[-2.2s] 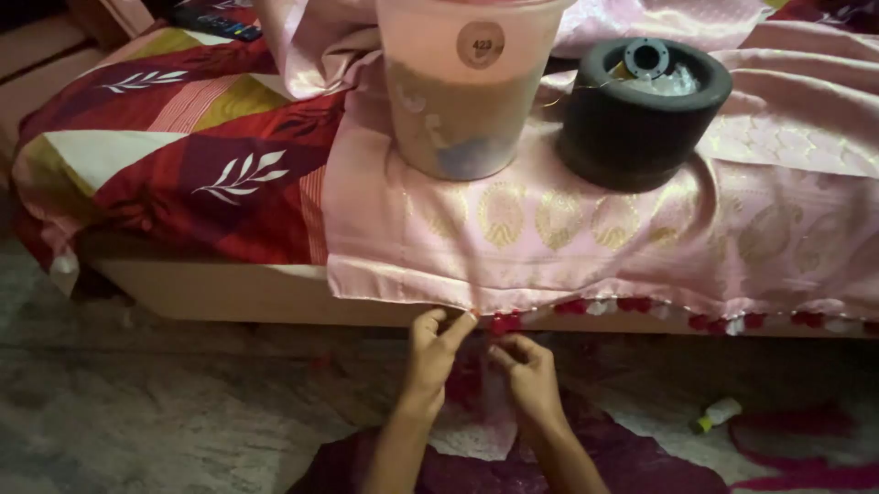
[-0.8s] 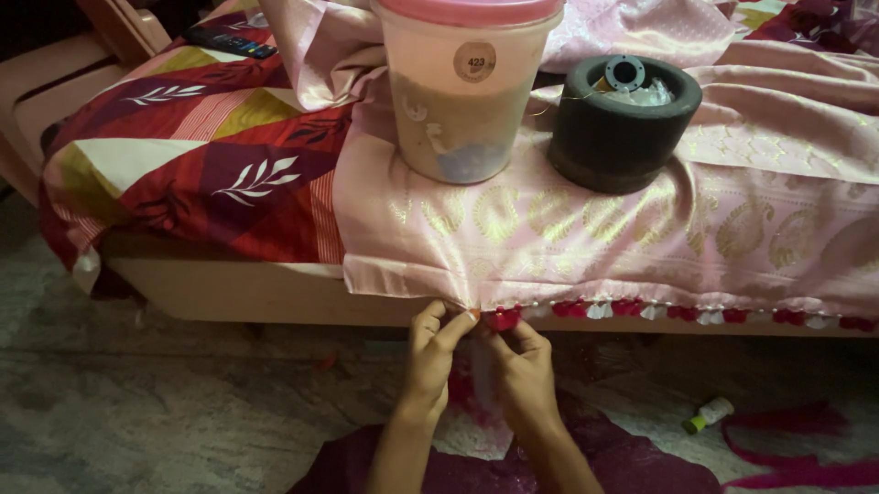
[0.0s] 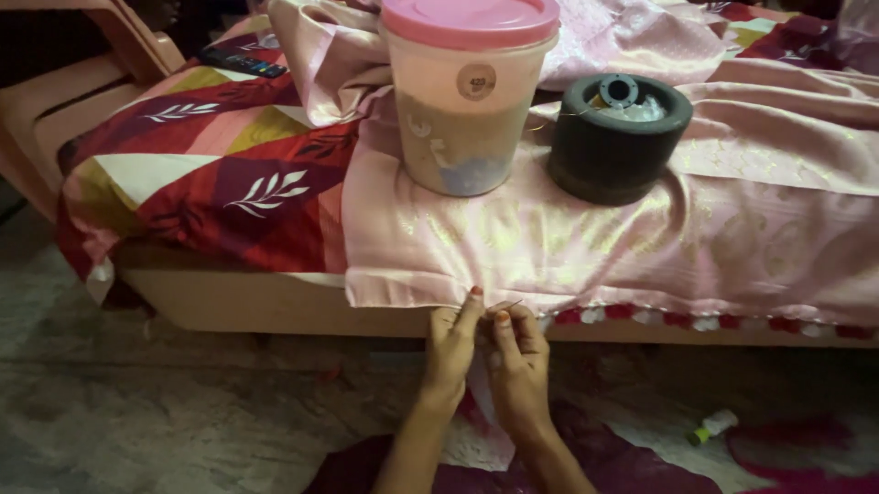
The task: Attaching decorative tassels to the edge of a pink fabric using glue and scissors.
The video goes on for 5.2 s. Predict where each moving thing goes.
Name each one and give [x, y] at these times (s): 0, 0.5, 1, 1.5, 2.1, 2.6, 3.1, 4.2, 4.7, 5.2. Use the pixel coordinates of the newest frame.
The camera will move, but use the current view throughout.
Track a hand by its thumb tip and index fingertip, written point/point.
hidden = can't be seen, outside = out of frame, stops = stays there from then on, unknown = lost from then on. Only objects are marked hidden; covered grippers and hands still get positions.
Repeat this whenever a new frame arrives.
white tassel thread bundle: [479, 381] [480, 399] [492, 375] [489, 379] [496, 301] [512, 256] [538, 393] [477, 367] [481, 343] [487, 376]
left hand: [473, 296]/[478, 314] [467, 297]/[475, 308] [494, 316]/[499, 301] [486, 313]/[501, 306] [475, 324]/[501, 311] [479, 321]/[509, 320] [492, 328]/[484, 318] [475, 321]/[482, 327] [482, 317]/[491, 326] [480, 309]/[487, 321]
right hand: [496, 319]/[487, 318] [500, 324]/[486, 323] [509, 304]/[507, 299] [504, 272]/[497, 270] [558, 118]/[550, 115] [585, 57]/[591, 45] [594, 408]/[586, 377] [482, 337]/[469, 340] outside/[613, 487] [610, 466]/[598, 449]

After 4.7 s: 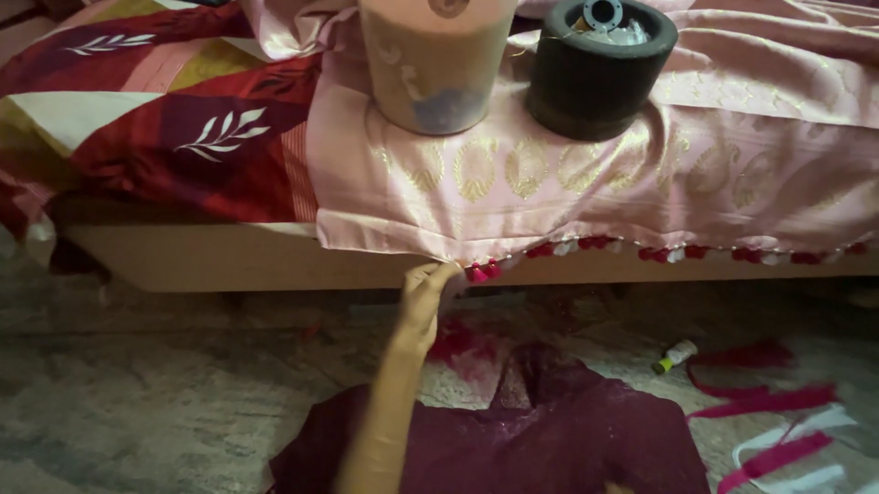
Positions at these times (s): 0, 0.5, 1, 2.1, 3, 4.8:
white tassel thread bundle: [455, 291] [461, 322] [450, 283] [455, 299] [451, 305] [462, 301]
cream plastic comb: hidden hidden [522, 303] [531, 323] [605, 481] [605, 481]
left hand: [455, 265]/[463, 273] [453, 258]/[459, 269] [448, 254]/[453, 261] [455, 259]/[465, 270] [445, 278]/[442, 268] [460, 264]/[457, 259]
right hand: [587, 440]/[581, 417] [578, 400]/[568, 385] [519, 295]/[500, 280] [504, 317]/[479, 302] [459, 278]/[445, 286] unknown

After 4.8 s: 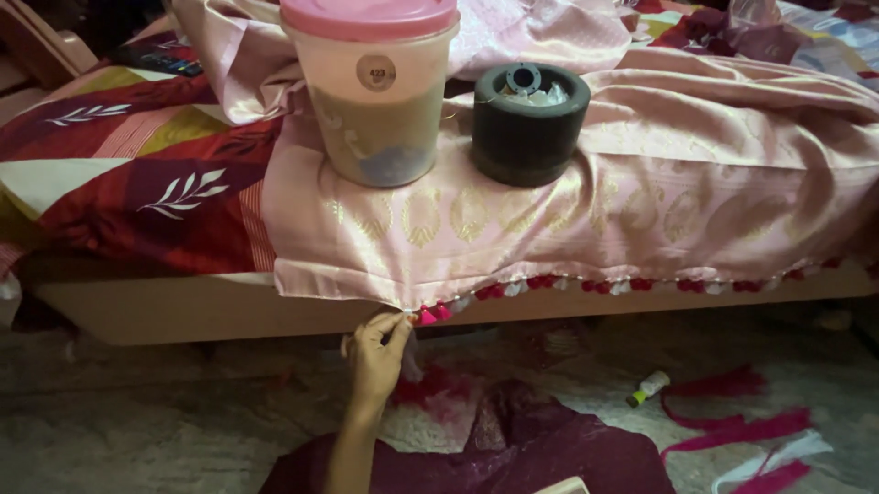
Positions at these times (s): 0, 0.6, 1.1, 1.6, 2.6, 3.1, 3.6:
thin gold thread: [457, 111] hidden hidden hidden [365, 432] stops
left hand: [408, 319]/[406, 314] [407, 320]/[405, 317] [405, 318]/[404, 315] [402, 311]/[405, 310] [406, 326]/[417, 328] [404, 323]/[414, 327] [403, 320]/[413, 322]

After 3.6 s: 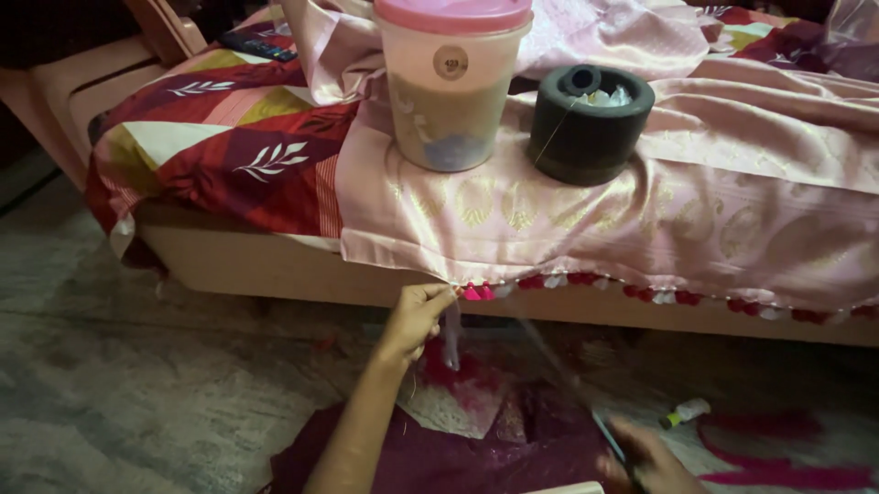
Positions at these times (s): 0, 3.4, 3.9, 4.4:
right hand: [598, 444]/[600, 405] [653, 449]/[640, 437] unknown

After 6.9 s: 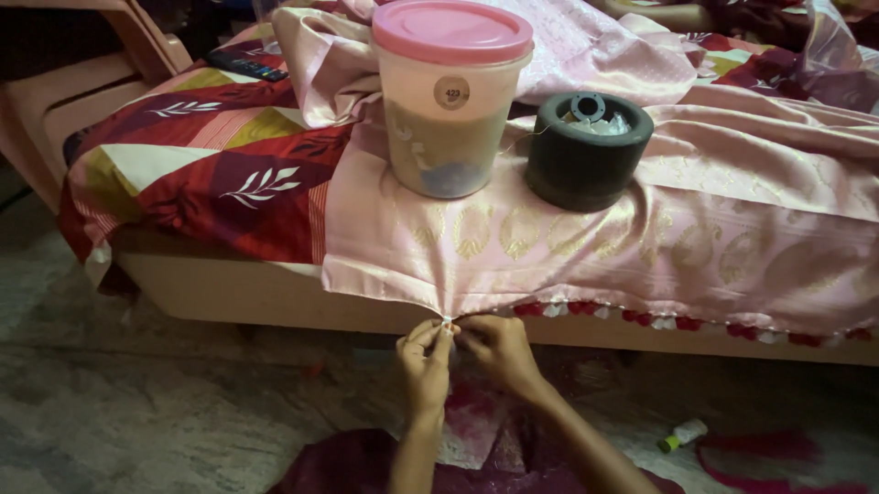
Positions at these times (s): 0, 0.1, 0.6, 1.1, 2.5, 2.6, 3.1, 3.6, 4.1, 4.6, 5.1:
white tassel thread bundle: [449, 346] [448, 343] [448, 341] [448, 340] hidden hidden [452, 361] [450, 361] [456, 358] [450, 365] [461, 369]
left hand: [447, 326]/[457, 327] [444, 326]/[450, 324] [446, 321]/[437, 318] [446, 325]/[453, 326] [444, 323]/[442, 323] [447, 327]/[443, 323] [447, 320]/[449, 327] [457, 326]/[448, 324] [448, 316]/[448, 309] [463, 322]/[459, 319] [462, 325]/[462, 320]
right hand: [462, 335]/[457, 321] [470, 333]/[464, 320] [432, 308]/[430, 303] [454, 334]/[451, 321] [466, 332]/[462, 322] [460, 325]/[456, 316] [469, 316]/[467, 310] [466, 315]/[460, 318] [470, 324]/[468, 324] [475, 321]/[472, 318] [479, 324]/[476, 318]

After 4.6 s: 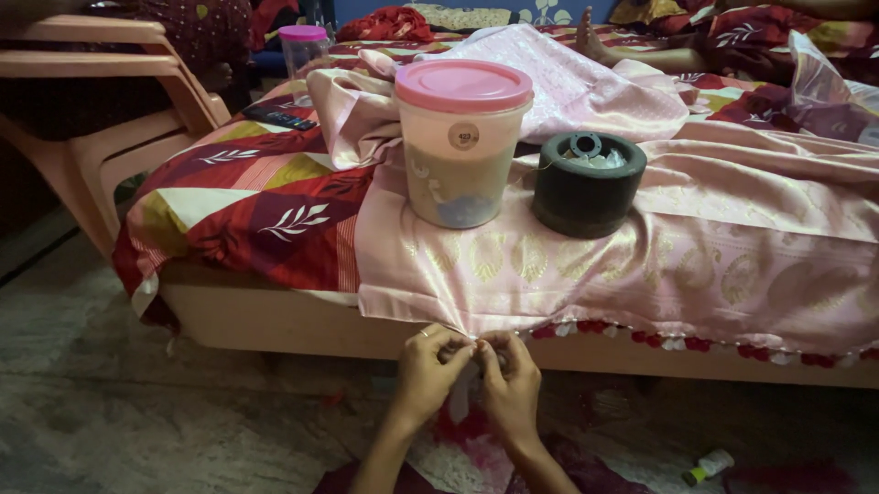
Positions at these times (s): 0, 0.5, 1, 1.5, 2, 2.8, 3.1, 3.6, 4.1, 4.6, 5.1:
thin gold thread: hidden hidden [466, 349] [469, 346] [471, 343] hidden hidden hidden hidden hidden [487, 320]
left hand: [472, 346]/[468, 343] [471, 349]/[471, 344] [470, 346]/[466, 342] [471, 345]/[468, 341] [456, 336]/[451, 336] [464, 334]/[462, 330] [468, 341]/[461, 334] [466, 332]/[467, 328] [466, 333]/[468, 331] [466, 332]/[467, 331] [469, 324]/[488, 329]
right hand: [483, 344]/[481, 342] [486, 347]/[484, 342] [479, 355]/[478, 339] [486, 352]/[481, 346] [491, 353]/[486, 352] [483, 337]/[481, 322] [482, 335]/[482, 326] [474, 345]/[474, 334] [477, 344]/[476, 343] [482, 340]/[479, 339] [506, 322]/[501, 320]

